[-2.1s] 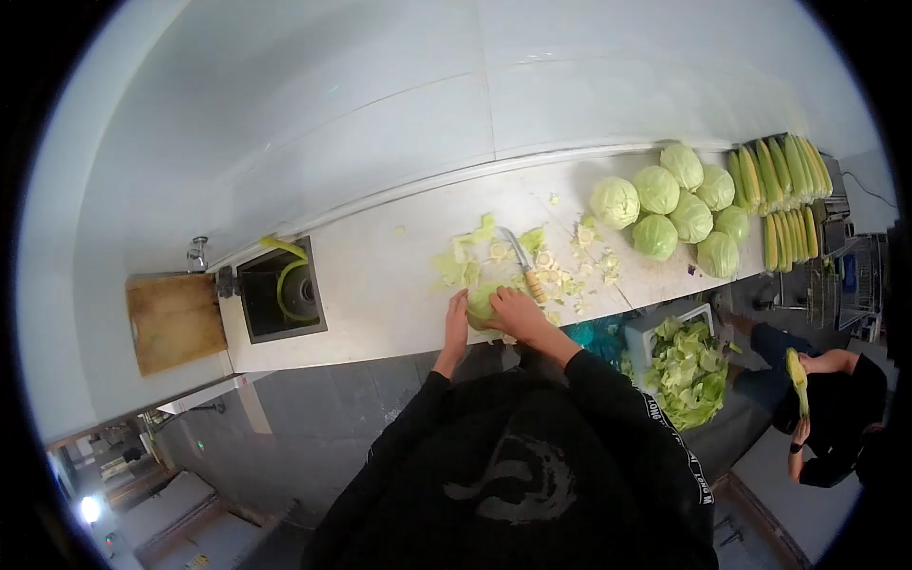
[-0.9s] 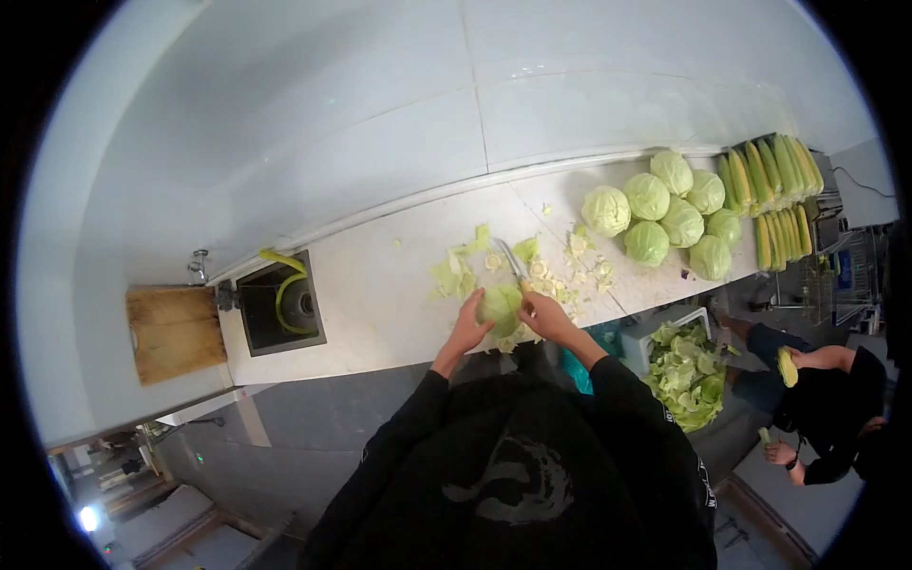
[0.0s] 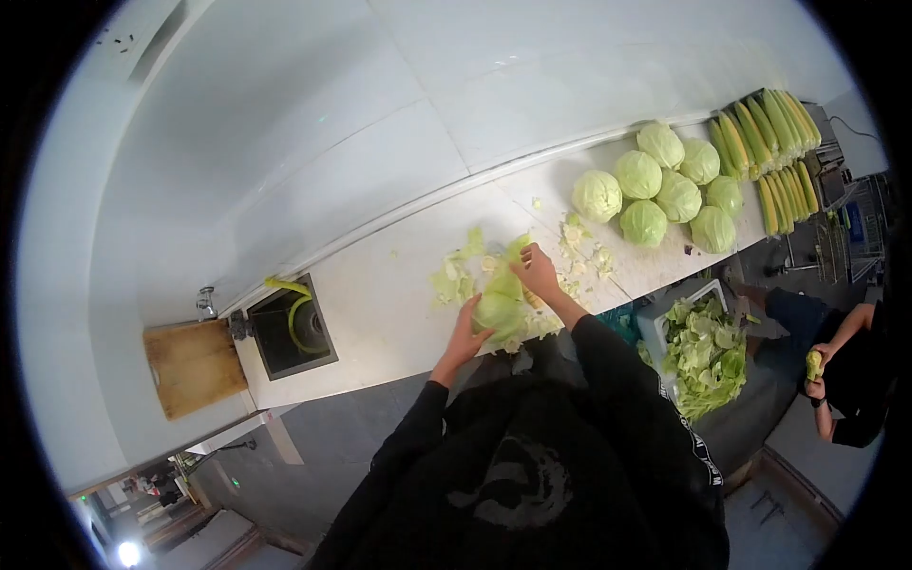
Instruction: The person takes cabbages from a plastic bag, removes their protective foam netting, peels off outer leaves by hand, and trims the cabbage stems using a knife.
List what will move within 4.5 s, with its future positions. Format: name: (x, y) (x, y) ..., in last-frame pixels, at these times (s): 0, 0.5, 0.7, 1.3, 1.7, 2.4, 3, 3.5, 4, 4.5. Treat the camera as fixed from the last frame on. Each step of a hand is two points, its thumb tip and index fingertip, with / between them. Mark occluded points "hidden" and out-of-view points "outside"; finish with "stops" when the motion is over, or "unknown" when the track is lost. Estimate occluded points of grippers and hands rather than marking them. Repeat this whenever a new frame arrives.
green cabbage head: (496, 313) (491, 308) (489, 308) (483, 309) (481, 306) (482, 311) (472, 306) (463, 311) (461, 314) (453, 302)
bunch of outer cabbage leaves: hidden hidden hidden (519, 319) (507, 336) (507, 336) (507, 336) (507, 336) (507, 336) (522, 330)
left hand: (494, 331)/(478, 295) (489, 321)/(470, 297) (488, 319)/(469, 298) (473, 313)/(459, 296) (473, 318)/(461, 297) (473, 320)/(459, 298) (493, 325)/(447, 298) (478, 330)/(446, 297) (470, 333)/(445, 298) (453, 302)/(442, 299)
right hand: (515, 260)/(528, 256) (501, 326)/(516, 328) (508, 325)/(517, 325) (535, 300)/(542, 299) (494, 318)/(509, 305) (510, 303)/(512, 294) (492, 304)/(498, 292) (484, 307)/(488, 300) (487, 301)/(489, 294) (525, 300)/(531, 294)

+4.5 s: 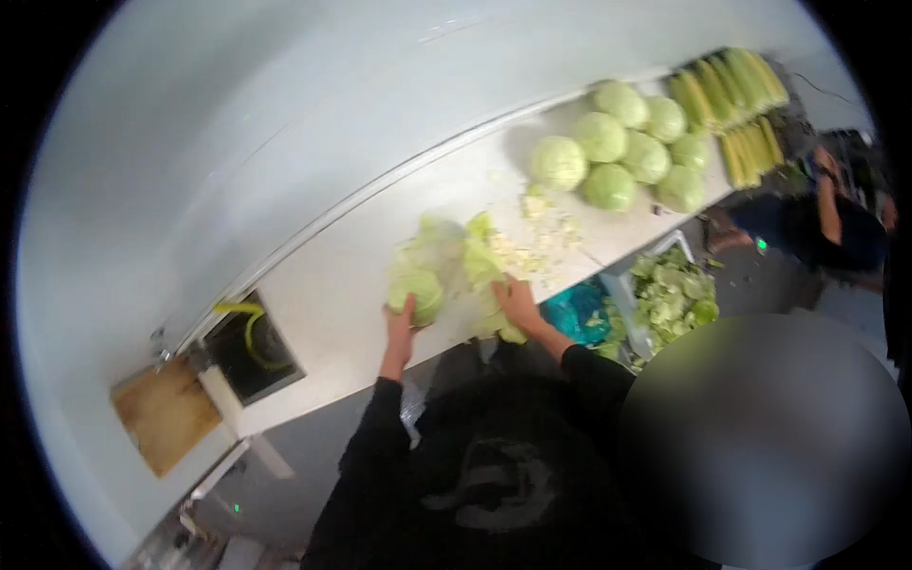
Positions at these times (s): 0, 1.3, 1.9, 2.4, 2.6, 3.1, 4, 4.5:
green cabbage head: (416, 298) (470, 306) (464, 309) (450, 317) stops
bunch of outer cabbage leaves: (494, 316) (687, 297) hidden hidden hidden hidden hidden hidden
left hand: (417, 299)/(403, 295) (486, 322)/(442, 292) (479, 328)/(436, 296) (458, 336)/(425, 301) (455, 335)/(425, 299) (454, 333)/(422, 301) (453, 329)/(421, 301) (451, 325)/(419, 302)
right hand: (494, 285)/(499, 276) (680, 298)/(685, 291) (482, 305)/(490, 292) (471, 311)/(476, 304) (468, 312)/(475, 306) (475, 304)/(477, 297) (479, 311)/(478, 303) (482, 322)/(484, 313)

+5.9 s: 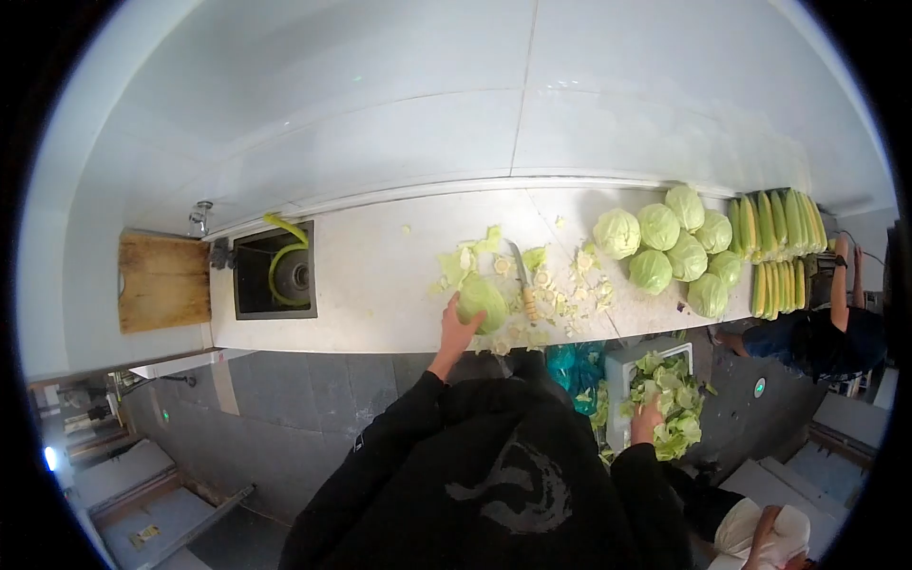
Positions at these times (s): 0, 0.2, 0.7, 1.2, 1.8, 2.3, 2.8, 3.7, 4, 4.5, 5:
green cabbage head: (482, 305) (486, 313) (488, 310) (489, 310) (498, 307) (501, 306) (501, 309) (498, 308) stops
left hand: (484, 315)/(457, 293) (490, 329)/(463, 301) (490, 324)/(467, 294) (477, 319)/(471, 300) (494, 314)/(480, 296) (495, 313)/(479, 294) (492, 316)/(481, 295) (489, 321)/(479, 296) (485, 322)/(477, 296) (475, 318)/(470, 296) (487, 313)/(470, 293)
right hand: (644, 383)/(646, 381) (630, 378)/(631, 374) (498, 330)/(506, 305) (493, 330)/(507, 314) (512, 318)/(519, 311) (521, 287)/(531, 287) (515, 300)/(522, 296) (508, 328)/(523, 318) (517, 321)/(526, 316) (512, 309)/(526, 295) (513, 308)/(519, 299)

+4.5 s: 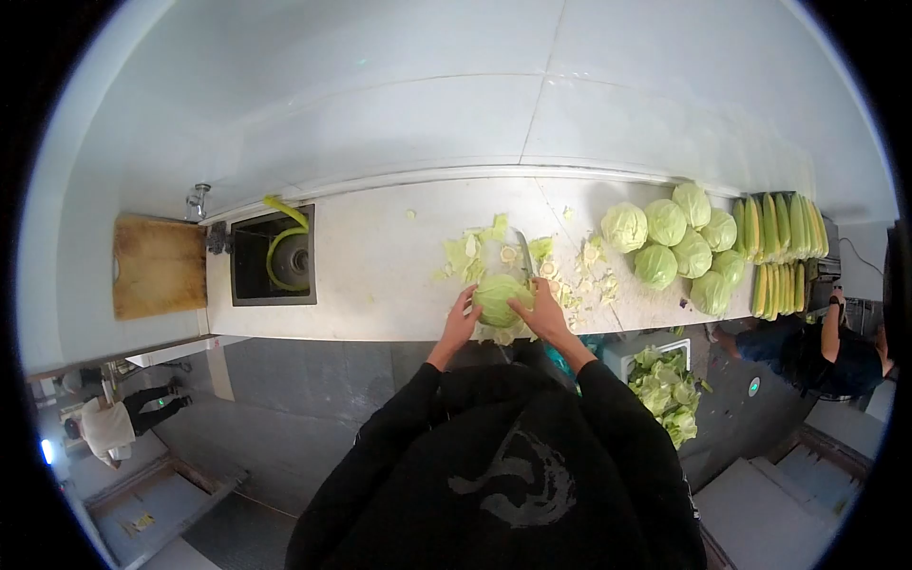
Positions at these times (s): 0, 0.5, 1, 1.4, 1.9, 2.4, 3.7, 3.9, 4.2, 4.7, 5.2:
loose green cabbage leaf: hidden hidden hidden hidden hidden (528, 294) (525, 325) (523, 325) (521, 307) (647, 384) hidden
left hand: (480, 307)/(475, 285) (492, 302)/(474, 281) (507, 315)/(490, 277) (505, 311)/(475, 274) (512, 320)/(484, 282) (506, 330)/(486, 287) (487, 338)/(487, 296) (484, 338)/(484, 296) (485, 336)/(482, 293) (492, 308)/(469, 279) (494, 314)/(474, 280)
right hand: (518, 299)/(532, 285) (518, 298)/(525, 289) (519, 304)/(529, 296) (527, 299)/(526, 290) (509, 288)/(524, 284) (532, 284)/(543, 285) (508, 294)/(518, 289) (508, 291)/(518, 286) (527, 304)/(534, 288) (637, 380)/(638, 381) (594, 338)/(597, 330)

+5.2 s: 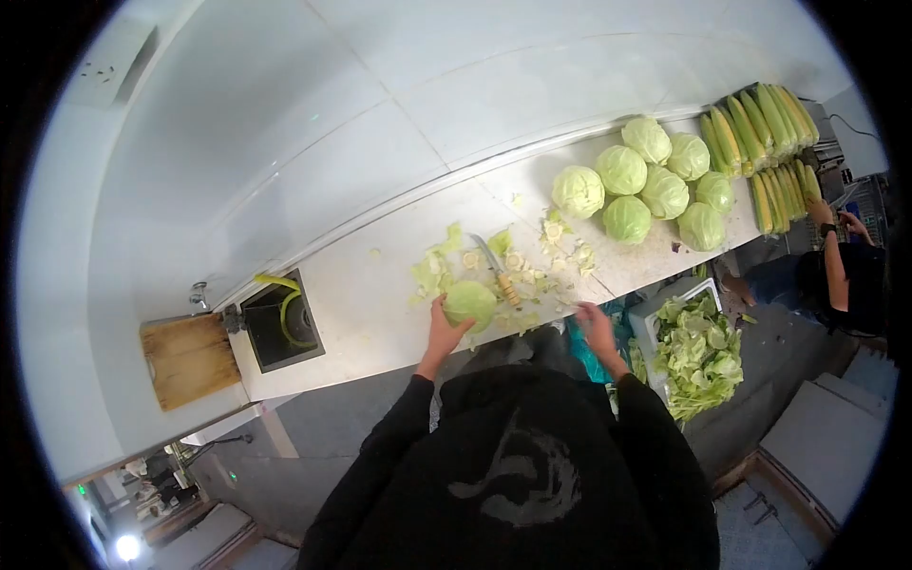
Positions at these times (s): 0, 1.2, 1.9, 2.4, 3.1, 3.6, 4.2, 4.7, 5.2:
pale cabbage leaf piece: hidden hidden hidden hidden (490, 294) (588, 330) hidden hidden hidden
left hand: (471, 321)/(445, 295) (475, 330)/(450, 298) (471, 328)/(448, 295) (455, 317)/(443, 284) (447, 317)/(437, 290) (454, 310)/(431, 291) (476, 305)/(454, 283) (475, 313)/(452, 290) (460, 313)/(447, 288)
right hand: (582, 315)/(585, 305) (485, 317)/(488, 291) (493, 302)/(489, 287) (488, 291)/(491, 284) (492, 291)/(495, 288) (585, 327)/(582, 329) (630, 323)/(626, 323) (483, 313)/(503, 299) (486, 301)/(495, 286)

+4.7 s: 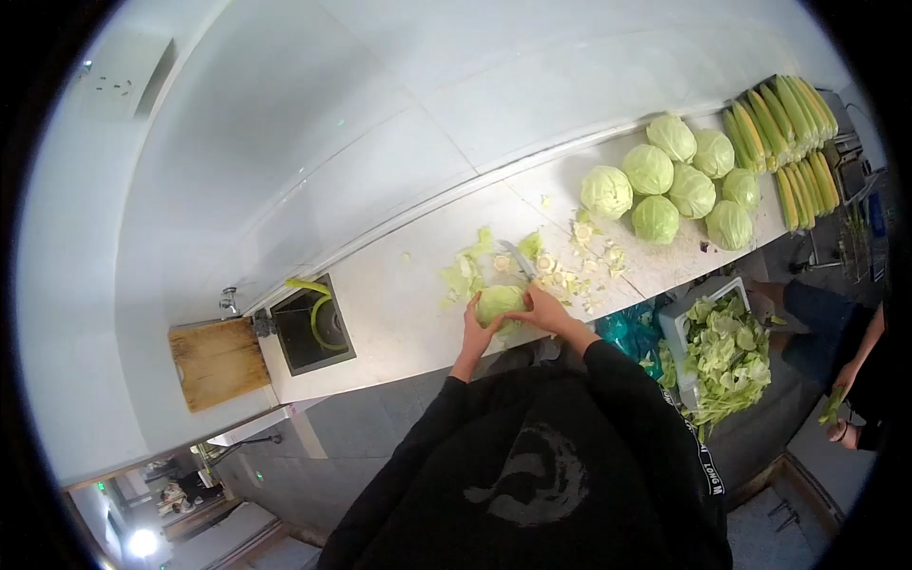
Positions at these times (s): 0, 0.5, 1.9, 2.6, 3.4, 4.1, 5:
left hand: (502, 317)/(479, 293) (487, 316)/(474, 292) (488, 305)/(470, 294) (486, 301)/(471, 293) (473, 302)/(458, 294) (482, 311)/(467, 300) (486, 311)/(465, 295)
right hand: (510, 316)/(530, 302) (513, 305)/(522, 289) (507, 315)/(507, 289) (517, 306)/(518, 299) (541, 307)/(541, 299) (491, 309)/(509, 320) (523, 310)/(533, 302)

